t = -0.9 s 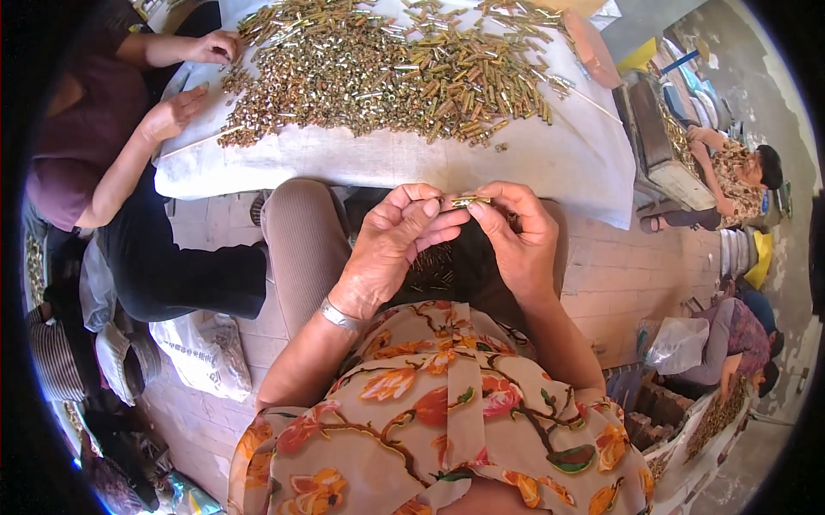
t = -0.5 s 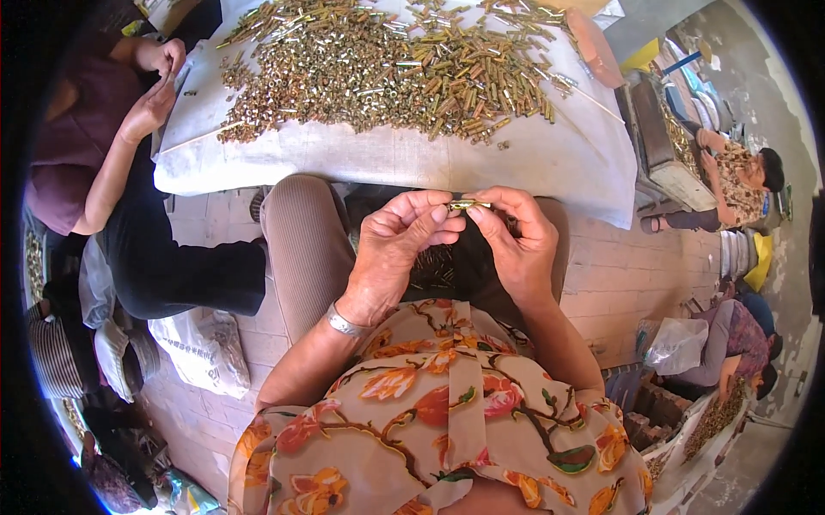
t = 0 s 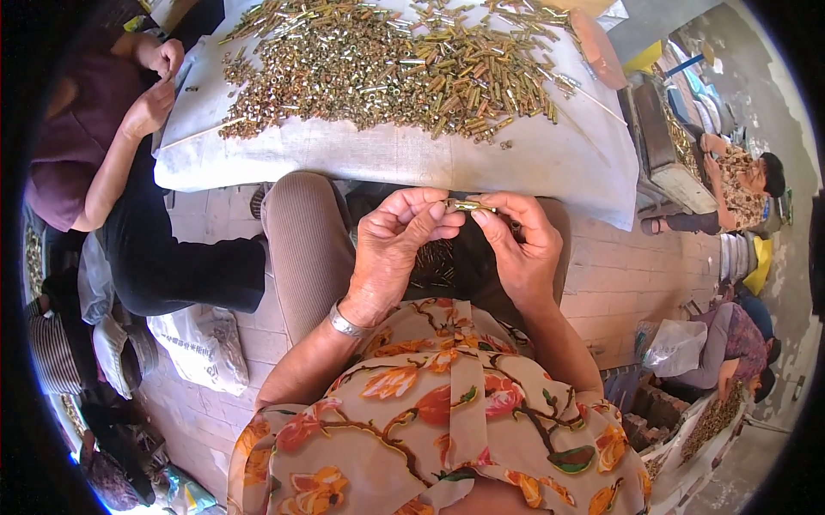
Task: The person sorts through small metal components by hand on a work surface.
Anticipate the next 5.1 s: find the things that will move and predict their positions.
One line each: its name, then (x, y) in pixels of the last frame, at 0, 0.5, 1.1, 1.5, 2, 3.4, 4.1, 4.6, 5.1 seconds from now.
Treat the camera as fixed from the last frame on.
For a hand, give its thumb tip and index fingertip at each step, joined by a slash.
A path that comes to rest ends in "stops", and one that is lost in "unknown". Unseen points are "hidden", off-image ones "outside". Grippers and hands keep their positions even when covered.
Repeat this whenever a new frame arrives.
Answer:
brass-colored metal sleeve: hidden hidden hidden hidden (474, 184) (449, 207) (445, 233) hidden hidden
left hand: (436, 208)/(445, 196) (447, 225)/(452, 207) (464, 184)/(461, 179) (475, 148)/(473, 135) (444, 182)/(451, 165) (435, 216)/(440, 199) (436, 237)/(439, 223) (415, 130)/(413, 125) (422, 156)/(426, 150)
right hand: (481, 214)/(486, 199) (484, 215)/(480, 204) (505, 175)/(499, 189) (509, 132)/(504, 122) (490, 188)/(484, 177) (471, 217)/(469, 203) (462, 231)/(448, 227) (451, 140)/(445, 127) (469, 168)/(460, 162)

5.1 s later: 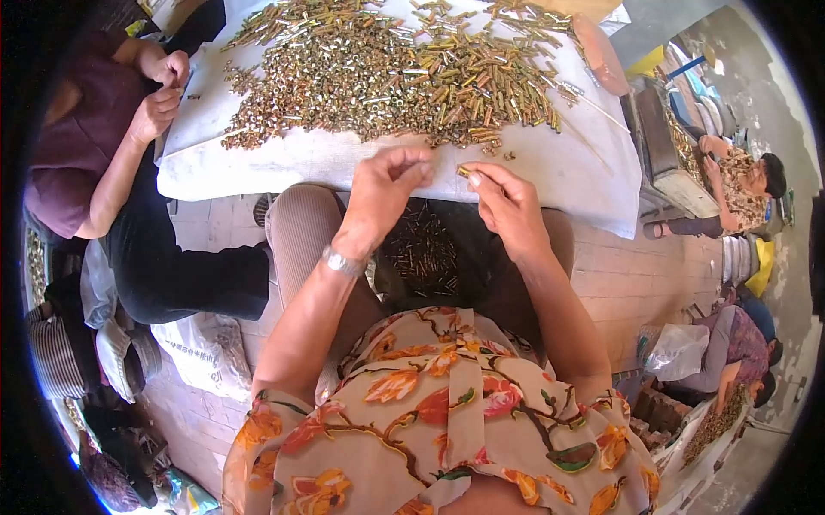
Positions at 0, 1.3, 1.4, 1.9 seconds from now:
brass-colored metal sleeve: (465, 171) (455, 244) (455, 275) (458, 250)
left hand: (426, 168)/(430, 161) (441, 257)/(447, 232) (444, 285)/(452, 258) (445, 248)/(448, 242)
right hand: (473, 180)/(464, 174) (477, 237)/(469, 226) (472, 265)/(458, 259) (474, 237)/(457, 239)

